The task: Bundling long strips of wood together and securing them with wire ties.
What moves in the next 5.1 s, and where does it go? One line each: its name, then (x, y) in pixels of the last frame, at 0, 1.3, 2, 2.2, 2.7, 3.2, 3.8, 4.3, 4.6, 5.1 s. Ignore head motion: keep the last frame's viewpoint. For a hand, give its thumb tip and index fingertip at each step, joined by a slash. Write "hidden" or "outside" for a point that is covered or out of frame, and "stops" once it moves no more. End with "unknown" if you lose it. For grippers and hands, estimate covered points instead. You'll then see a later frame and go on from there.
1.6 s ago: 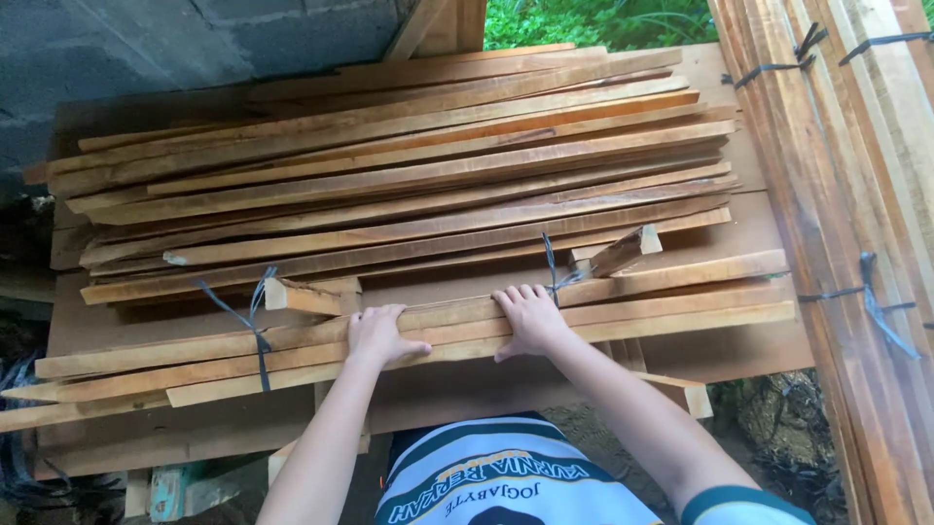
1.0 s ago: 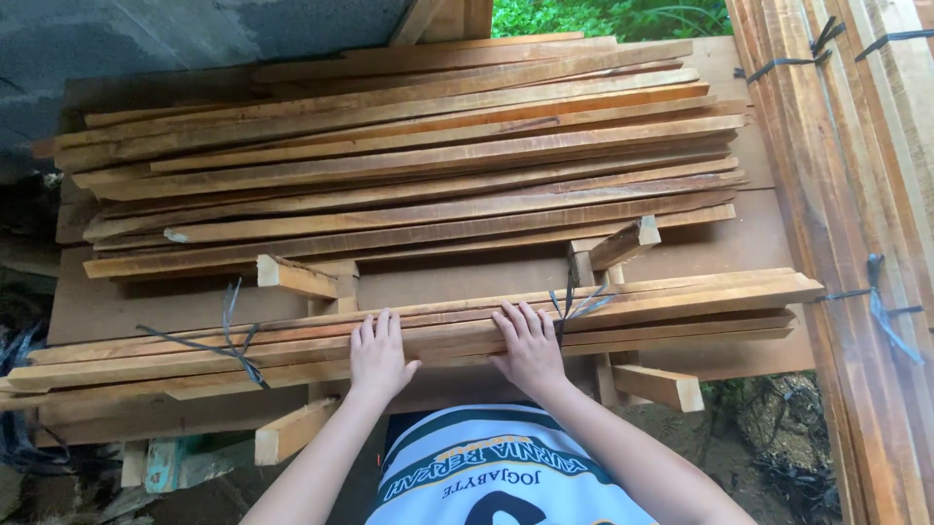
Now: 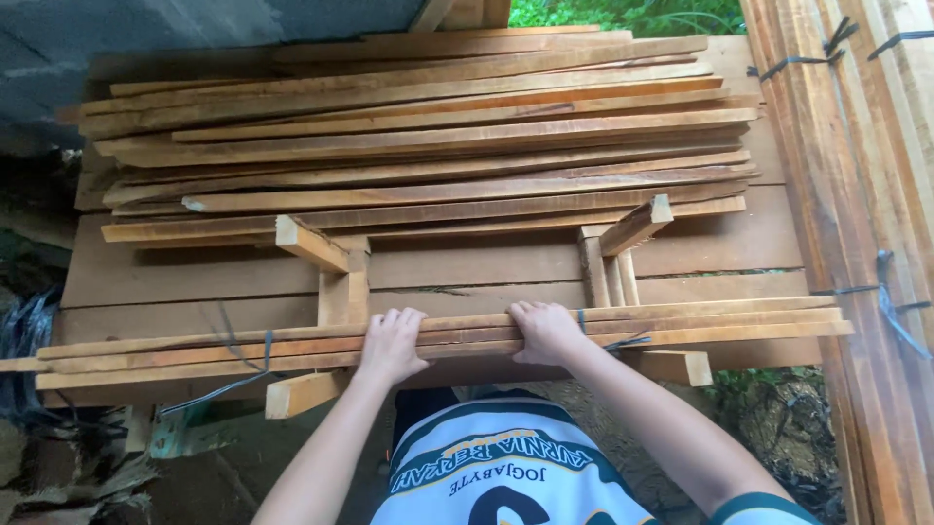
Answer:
tied bundle of long wood strips: (430, 344) (410, 339) (396, 325) (402, 324) (406, 318) (459, 328) (440, 328) (438, 342) (437, 349) (442, 342)
left hand: (418, 363)/(421, 319) (183, 353)/(239, 355) (197, 331)/(237, 334) (204, 334)/(241, 335) (271, 389)/(288, 385) (400, 315)/(414, 339) (382, 328)/(398, 334) (485, 318)/(489, 334) (487, 323)/(487, 336) (497, 337)/(506, 349)
right hand: (519, 358)/(519, 320) (243, 326)/(274, 327) (241, 334)/(267, 330) (249, 333)/(274, 331) (301, 324)/(320, 316) (412, 313)/(417, 314) (435, 320)/(440, 302) (526, 319)/(527, 313) (526, 323)/(525, 320) (519, 323)/(515, 322)

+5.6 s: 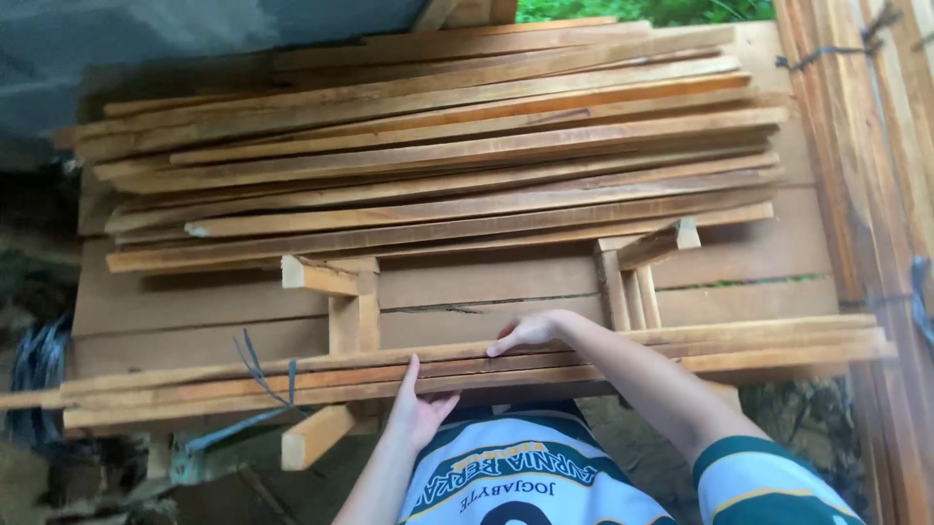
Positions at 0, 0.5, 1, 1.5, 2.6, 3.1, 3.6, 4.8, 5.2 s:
tied bundle of long wood strips: (445, 372) (439, 345) (443, 357) (434, 361) (441, 371) (441, 362) (416, 347) (410, 355) (421, 351)
left hand: (412, 358)/(437, 371) (417, 359)/(432, 355) (463, 399)/(468, 404) (611, 335)/(584, 316) (586, 380)/(573, 321) (445, 359)/(440, 335) (163, 395)/(197, 413) (216, 366)/(249, 376) (305, 438)/(313, 433)
right hand: (492, 354)/(502, 349) (489, 372)/(492, 304) (486, 379)/(495, 329) (611, 352)/(596, 375) (625, 341)/(581, 360) (475, 356)/(478, 345) (231, 352)/(286, 343) (253, 339)/(264, 319) (458, 343)/(483, 314)

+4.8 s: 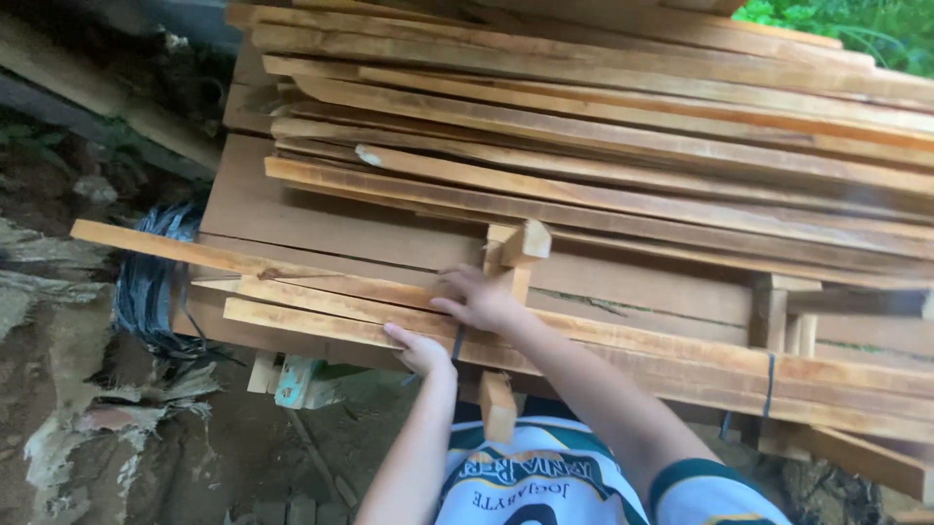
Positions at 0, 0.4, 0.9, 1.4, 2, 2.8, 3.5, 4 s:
tied bundle of long wood strips: (598, 357) (593, 352) (607, 371) (606, 364) (599, 379) (632, 394) (625, 403) (627, 401)
left hand: (387, 319)/(398, 332) (443, 405)/(446, 401) (629, 379)/(586, 388) (602, 387)/(598, 372) (634, 434)/(625, 429) (724, 380)/(677, 355) (792, 410)/(752, 385) (811, 416)/(764, 390)
right hand: (438, 303)/(444, 282) (647, 357)/(661, 329) (656, 387)/(657, 352) (670, 394)/(686, 343) (654, 420)/(678, 369) (762, 422)/(759, 429) (846, 414)/(786, 409) (812, 409)/(762, 417)

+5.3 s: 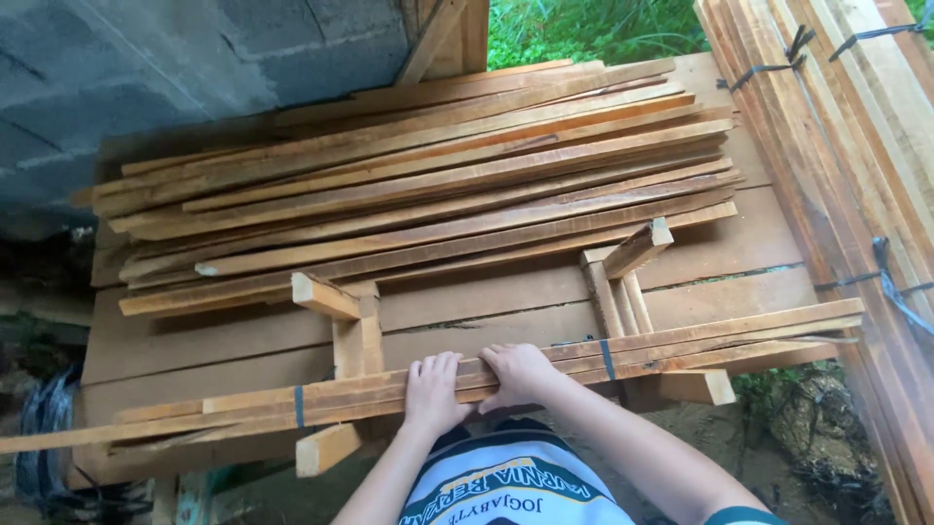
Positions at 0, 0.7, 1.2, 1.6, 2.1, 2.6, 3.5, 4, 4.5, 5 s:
tied bundle of long wood strips: (452, 386) (444, 374) (442, 379) (429, 380) (444, 374) (449, 378) (432, 357) (422, 372) (424, 369) (431, 363)
left hand: (462, 406)/(461, 358) (227, 391)/(267, 397) (252, 408)/(288, 395) (232, 396)/(269, 396) (329, 457)/(335, 468) (397, 365)/(426, 387) (464, 382)/(466, 399) (553, 356)/(533, 322) (536, 353)/(512, 329) (488, 372)/(473, 319)
right hand: (487, 409)/(488, 360) (281, 389)/(316, 384) (255, 400)/(284, 389) (250, 377)/(279, 375) (456, 356)/(467, 333) (462, 373)/(475, 353) (482, 356)/(482, 356) (601, 325)/(580, 340) (608, 330)/(588, 342) (526, 378)/(528, 387)

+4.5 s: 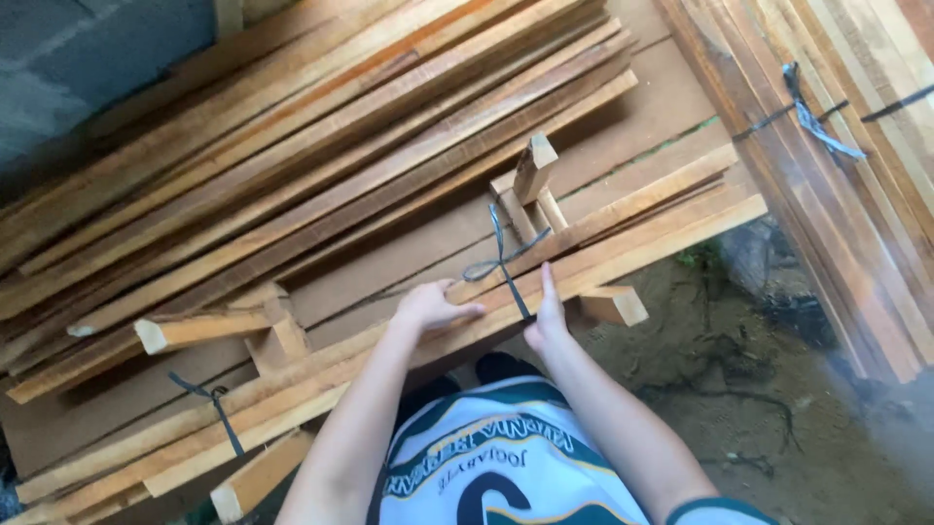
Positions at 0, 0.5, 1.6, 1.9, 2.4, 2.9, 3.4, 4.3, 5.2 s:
left hand: (482, 306)/(455, 284) (438, 340)/(409, 290) (385, 384)/(340, 330) (388, 383)/(347, 332) (393, 379)/(350, 329) (368, 407)/(390, 417) (330, 386)/(360, 376) (320, 366)/(357, 376) (520, 296)/(516, 314)
right hand: (548, 260)/(536, 274) (476, 336)/(483, 342) (413, 352)/(398, 300) (381, 345)/(417, 308) (379, 341)/(413, 307) (428, 310)/(466, 288) (428, 319)/(461, 285) (463, 208)/(484, 244) (479, 286)/(501, 267)

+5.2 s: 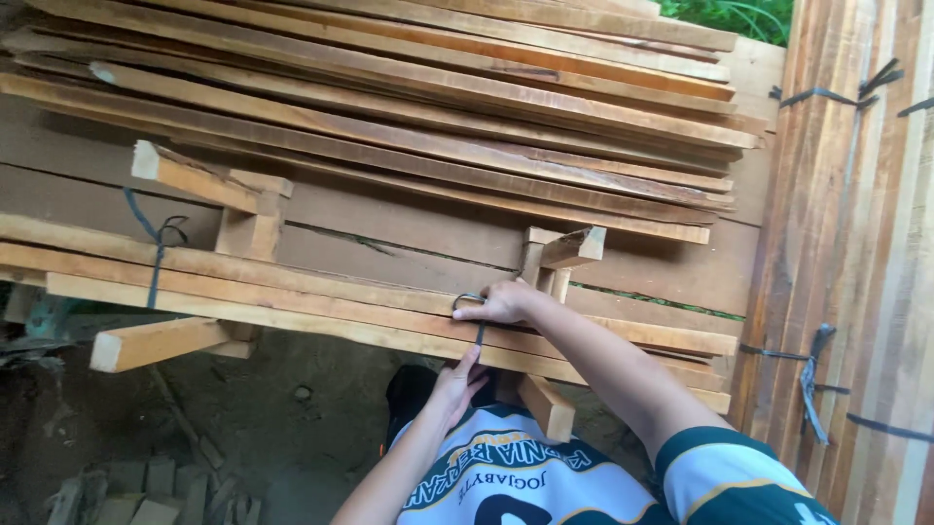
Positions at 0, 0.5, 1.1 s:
left hand: (479, 346)/(465, 354) (232, 317)/(262, 310) (214, 311)/(242, 307)
right hand: (452, 315)/(483, 308) (447, 319)/(465, 308) (452, 333)/(477, 299)

